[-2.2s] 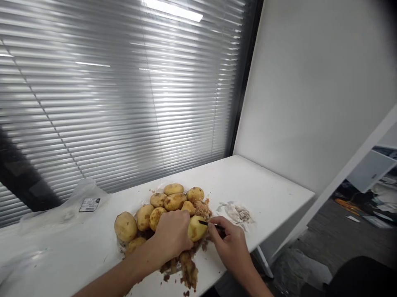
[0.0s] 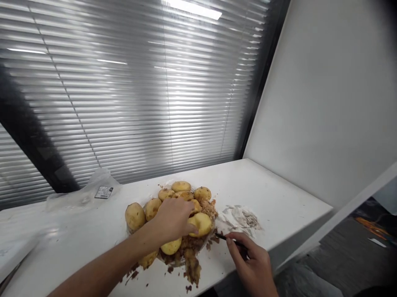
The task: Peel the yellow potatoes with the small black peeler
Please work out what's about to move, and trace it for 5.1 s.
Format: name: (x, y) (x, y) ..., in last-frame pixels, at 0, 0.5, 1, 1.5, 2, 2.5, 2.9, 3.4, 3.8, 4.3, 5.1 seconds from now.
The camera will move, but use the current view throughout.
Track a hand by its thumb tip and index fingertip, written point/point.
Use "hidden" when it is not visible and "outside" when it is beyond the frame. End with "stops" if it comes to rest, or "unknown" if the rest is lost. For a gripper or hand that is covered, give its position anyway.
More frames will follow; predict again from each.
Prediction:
small black peeler: (228, 239) (220, 224) (208, 217) (208, 218) (206, 216) (210, 219) (210, 221) (210, 220) (220, 218) (213, 224) (222, 213)
left hand: (196, 228)/(189, 216) (182, 197)/(178, 194) (171, 197)/(168, 192) (174, 196)/(168, 196) unknown
right hand: (228, 239)/(225, 240) (217, 221)/(215, 224) (208, 215)/(204, 223) (207, 215)/(203, 225) (209, 217)/(206, 227) (211, 218)/(210, 230) (212, 220)/(206, 226) (214, 220)/(209, 225) (219, 218)/(214, 224) (214, 223)/(212, 224) (215, 213)/(217, 217)

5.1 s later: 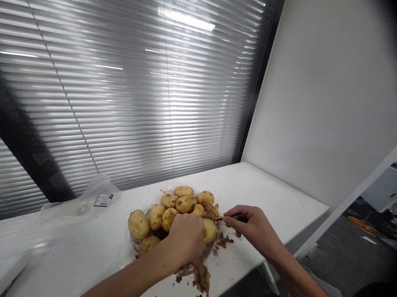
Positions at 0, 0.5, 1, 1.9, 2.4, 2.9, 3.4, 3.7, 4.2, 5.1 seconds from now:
small black peeler: (230, 217) (221, 225) (217, 230) (220, 228) (227, 227) (228, 223) (222, 231) (220, 230) (228, 222) (227, 220)
right hand: (222, 217)/(224, 221) (217, 215)/(218, 227) (214, 214)/(216, 231) (219, 213)/(218, 230) (227, 210)/(223, 227) (223, 212)/(221, 228) (221, 217)/(219, 233) (221, 218)/(217, 232) (222, 213)/(220, 227) (221, 211)/(219, 226)

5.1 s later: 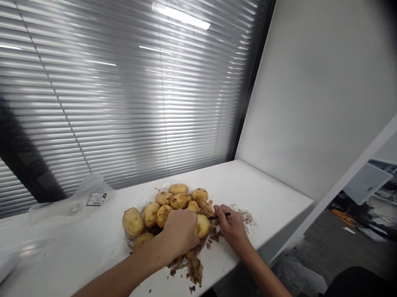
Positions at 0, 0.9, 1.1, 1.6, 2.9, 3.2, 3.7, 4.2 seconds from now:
small black peeler: (219, 216) (218, 215) (212, 217) (212, 218) (206, 210) (207, 211) (205, 215) (209, 210)
right hand: (213, 208)/(211, 222) (212, 207)/(210, 221) (209, 208)/(208, 222) (209, 208)/(209, 221) (205, 202)/(205, 215) (205, 202)/(205, 215) (200, 205)/(201, 221) (204, 202)/(204, 215)

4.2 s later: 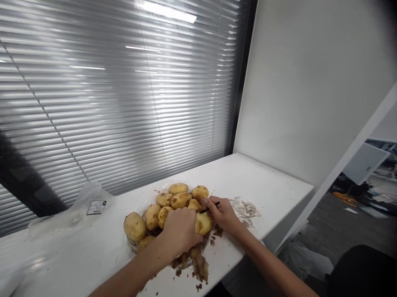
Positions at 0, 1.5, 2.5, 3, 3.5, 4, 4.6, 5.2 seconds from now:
small black peeler: (210, 207) (210, 211) (218, 209) (213, 211) (212, 214) (219, 211) stops
right hand: (205, 200)/(206, 213) (208, 201)/(207, 214) (212, 199)/(211, 213) stops

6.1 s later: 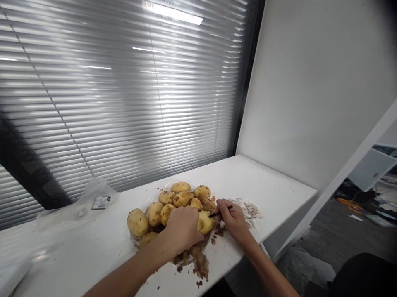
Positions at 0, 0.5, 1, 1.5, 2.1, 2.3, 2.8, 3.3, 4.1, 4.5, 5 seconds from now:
small black peeler: (221, 212) (218, 213) (216, 215) (220, 217) (223, 216) (219, 218) (216, 220) (225, 214) (214, 216) (217, 214) (211, 215)
right hand: (216, 200)/(214, 215) (214, 201)/(212, 217) (216, 201)/(214, 216) (215, 207)/(213, 221) (217, 207)/(214, 222) (213, 208)/(212, 222) (216, 208)/(214, 222) (218, 205)/(216, 219) (213, 207)/(212, 220) (212, 206)/(211, 219) (207, 204)/(207, 219)

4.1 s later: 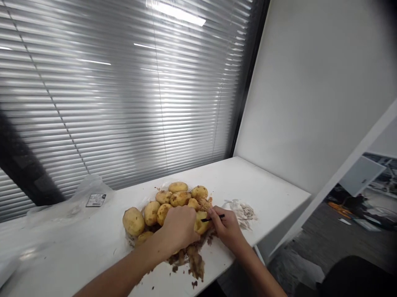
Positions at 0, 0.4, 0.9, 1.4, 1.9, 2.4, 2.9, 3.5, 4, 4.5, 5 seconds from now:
small black peeler: (213, 218) (215, 216) (210, 216) (212, 213) (207, 212) (213, 213) (209, 213) (212, 210) (212, 209) (210, 211) (219, 211)
right hand: (212, 208)/(210, 221) (211, 207)/(210, 221) (206, 205)/(205, 220) (207, 202)/(207, 217) (205, 202)/(204, 216) (207, 204)/(206, 218) (209, 202)/(207, 215) (209, 198)/(207, 212) (207, 200)/(206, 213) (209, 199)/(208, 213) (213, 200)/(211, 214)

